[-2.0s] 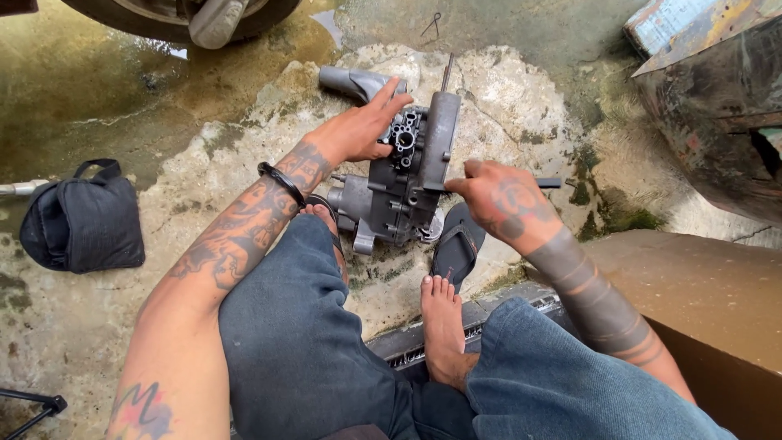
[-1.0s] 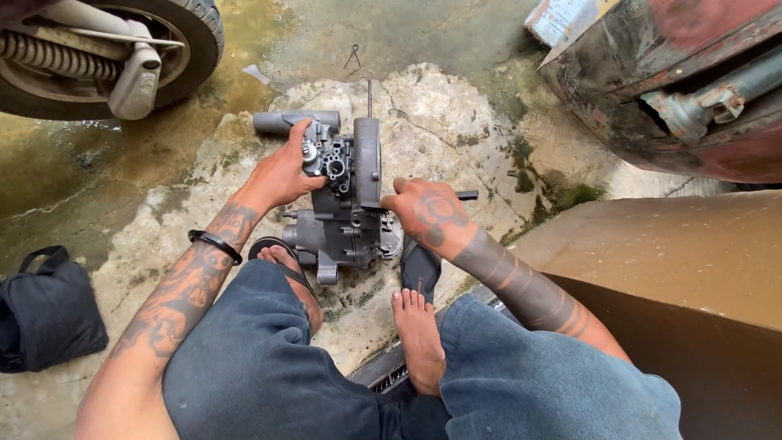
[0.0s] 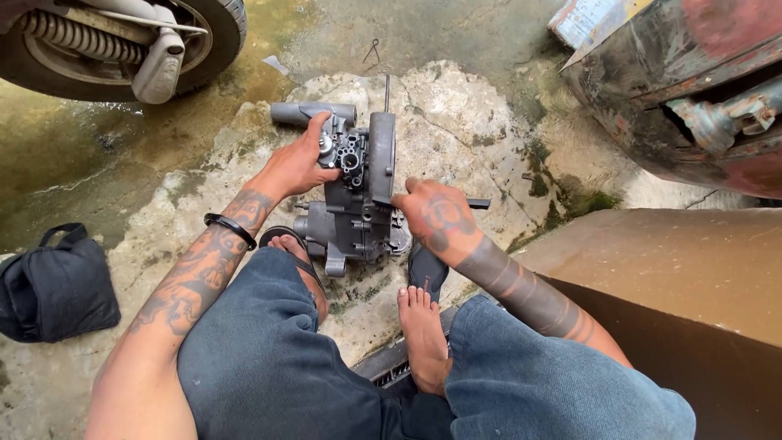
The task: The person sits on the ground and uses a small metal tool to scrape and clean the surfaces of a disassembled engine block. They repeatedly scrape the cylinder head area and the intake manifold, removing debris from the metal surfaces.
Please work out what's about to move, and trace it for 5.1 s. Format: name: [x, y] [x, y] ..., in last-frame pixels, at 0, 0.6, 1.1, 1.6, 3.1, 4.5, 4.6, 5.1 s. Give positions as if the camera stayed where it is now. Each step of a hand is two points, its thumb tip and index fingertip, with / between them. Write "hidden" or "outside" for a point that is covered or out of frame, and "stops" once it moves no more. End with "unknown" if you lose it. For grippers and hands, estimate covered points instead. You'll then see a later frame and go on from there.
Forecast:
black cleaning brush: [430, 203] [414, 199] [422, 195] [438, 179] [443, 176] [416, 125] [430, 101] [415, 121]
right hand: [395, 226]/[397, 205] [399, 203]/[383, 205] [398, 209]/[384, 203] [401, 229]/[384, 183] [417, 183]/[404, 188] [393, 142]/[387, 147] [398, 121]/[393, 124] [392, 135]/[389, 140]

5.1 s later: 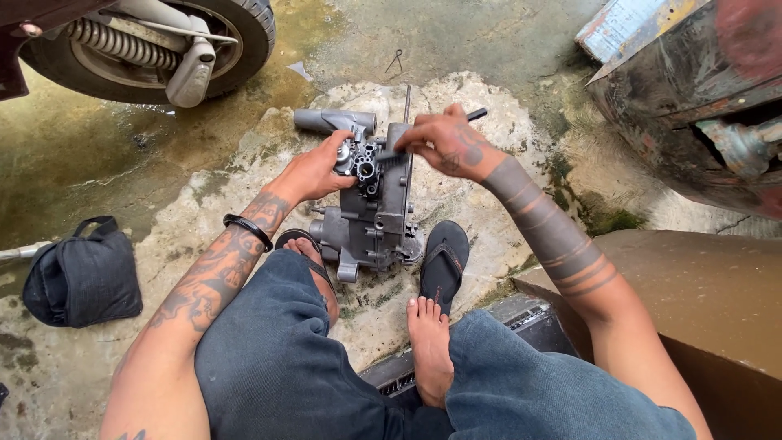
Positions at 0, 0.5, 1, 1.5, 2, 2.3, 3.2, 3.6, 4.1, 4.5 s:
black cleaning brush: [433, 133] [446, 114] [447, 131] [429, 127] [437, 96] [440, 96] [442, 100] [437, 124] [437, 115] [449, 125]
right hand: [409, 146]/[406, 151] [418, 131]/[416, 133] [421, 158]/[411, 159] [410, 146]/[402, 149] [411, 123]/[403, 125] [414, 123]/[405, 124] [416, 132]/[409, 134] [417, 146]/[411, 149] [411, 144]/[408, 145] [415, 148]/[414, 149]

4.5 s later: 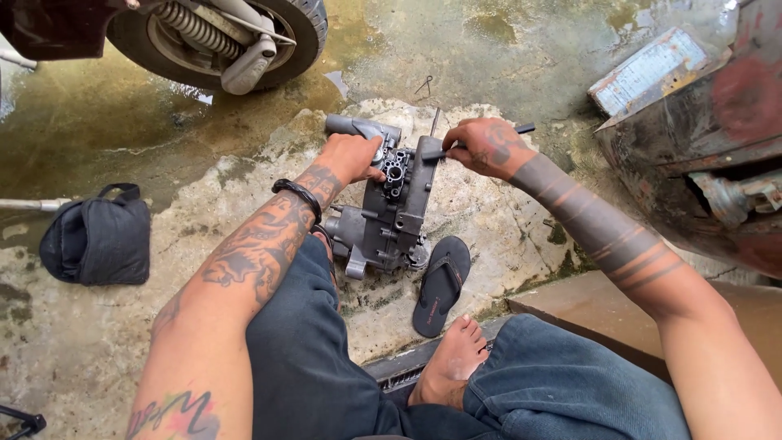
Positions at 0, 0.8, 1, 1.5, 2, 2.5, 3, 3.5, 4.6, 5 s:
black cleaning brush: [478, 142] [470, 183] [478, 174] [459, 201] [449, 216] [449, 194] [443, 207] [457, 203] [456, 204] [448, 207]
right hand: [444, 158]/[443, 159] [440, 193]/[440, 193] [448, 187]/[452, 183] [430, 203]/[434, 207] [422, 217]/[430, 222] [424, 202]/[429, 209] [425, 206]/[422, 209] [424, 208]/[427, 210] [422, 210]/[432, 209] [418, 209]/[423, 209]

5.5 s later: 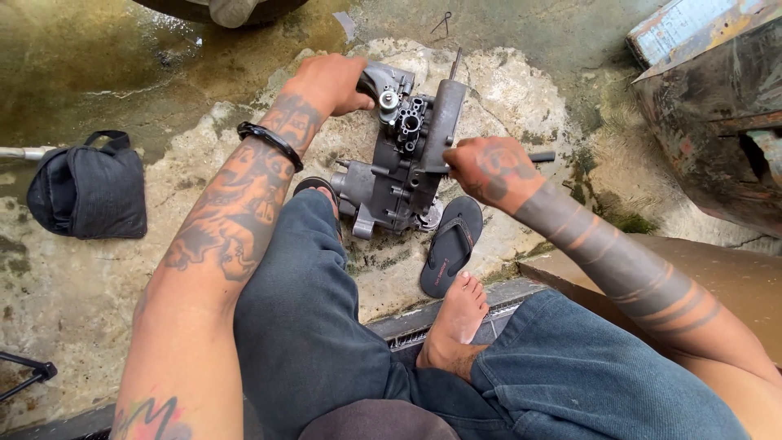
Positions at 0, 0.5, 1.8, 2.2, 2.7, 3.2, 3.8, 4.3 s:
black cleaning brush: [489, 163] [483, 159] [489, 177] [499, 178] [525, 155] [532, 157] [570, 87] [504, 45]
grey metal engine block: [400, 149] [406, 149] [428, 144] [428, 147] [435, 140] [436, 138] [441, 127] [433, 122]
left hand: [375, 108]/[361, 72] [366, 137]/[350, 106] [422, 166]/[396, 142] [422, 167]/[398, 138] [463, 191]/[415, 130] [470, 186]/[425, 128] [468, 185]/[429, 138] [461, 188]/[422, 141]
right hand: [444, 169]/[457, 173] [454, 168]/[455, 168] [473, 173]/[474, 173] [481, 171]/[481, 167] [509, 152]/[505, 148] [519, 155]/[517, 149] [580, 60]/[565, 68] [535, 15]/[512, 18]

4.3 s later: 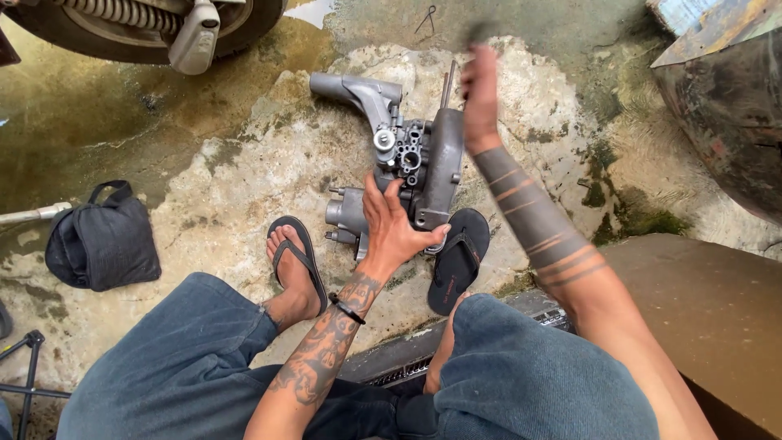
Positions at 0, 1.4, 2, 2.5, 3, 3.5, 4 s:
black cleaning brush: [472, 76] [513, 213] [513, 213] [513, 213] [513, 213] hidden hidden
grey metal engine block: [401, 174] [405, 188] [403, 193] [400, 201] [397, 203] [394, 191] [389, 173]
black flip-flop: [458, 260] [459, 261] [472, 247] [467, 270] [467, 270] hidden hidden
right hand: [502, 42]/[479, 41] [432, 280]/[488, 249] [462, 277]/[495, 240] [487, 284]/[501, 261] [741, 438]/[688, 347] [517, 73]/[500, 49] [533, 69]/[506, 37]

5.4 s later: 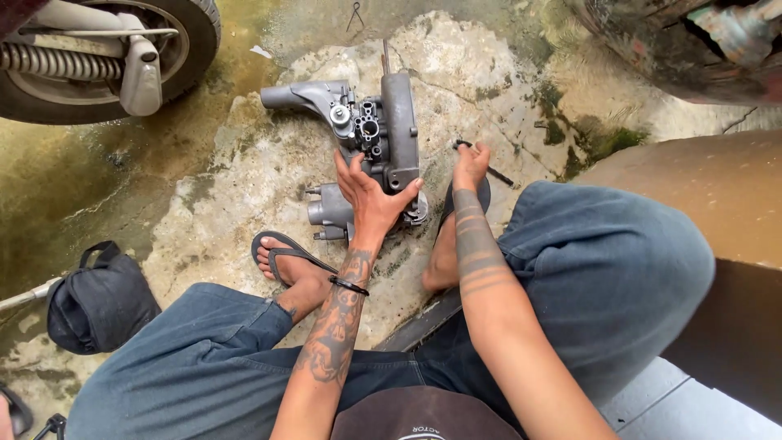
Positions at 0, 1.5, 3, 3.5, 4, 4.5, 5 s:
black cleaning brush: [484, 164] [464, 16] [442, 79] [437, 87] [450, 66] [431, 90] [447, 73]
grey metal engine block: [362, 147] [357, 178] [359, 145] stops
left hand: [423, 180]/[364, 152] [366, 236]/[346, 194] [400, 239]/[405, 182] [392, 229]/[396, 170] [390, 220]/[391, 167] [383, 218]/[380, 170] [327, 144]/[315, 92]
right hand: [462, 142]/[479, 139] [422, 33]/[474, 41] [415, 91]/[439, 78] [415, 95]/[437, 84] [421, 82]/[445, 71] [408, 98]/[433, 88] [427, 83]/[449, 72]

